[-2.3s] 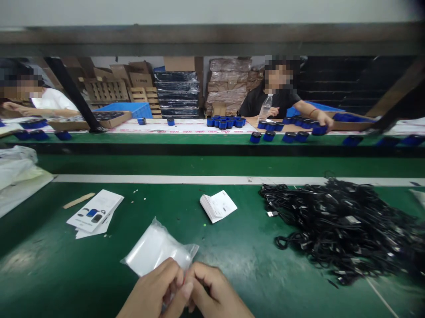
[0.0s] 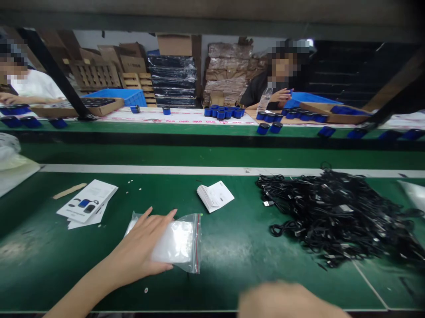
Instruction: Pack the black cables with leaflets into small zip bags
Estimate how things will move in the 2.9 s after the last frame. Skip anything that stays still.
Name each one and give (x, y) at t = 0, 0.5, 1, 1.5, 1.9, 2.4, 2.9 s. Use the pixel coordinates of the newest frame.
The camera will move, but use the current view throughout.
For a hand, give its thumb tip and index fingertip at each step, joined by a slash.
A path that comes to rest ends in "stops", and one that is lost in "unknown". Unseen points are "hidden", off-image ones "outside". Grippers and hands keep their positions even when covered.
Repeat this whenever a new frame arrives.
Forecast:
large clear pack of zip bags: (166, 241) (160, 241) (160, 250) (163, 249) (159, 242) (163, 241) (150, 220)
left hand: (169, 263)/(178, 213) (167, 255)/(170, 218) (160, 264)/(174, 220) (161, 264)/(175, 220) (180, 262)/(177, 219) (182, 260)/(178, 223) (157, 237)/(160, 204)
right hand: (213, 277)/(209, 273) (192, 234)/(184, 220) (188, 242)/(183, 237) (182, 244)/(184, 234) (190, 229)/(186, 234) (191, 231)/(195, 234) (224, 235)/(231, 240)

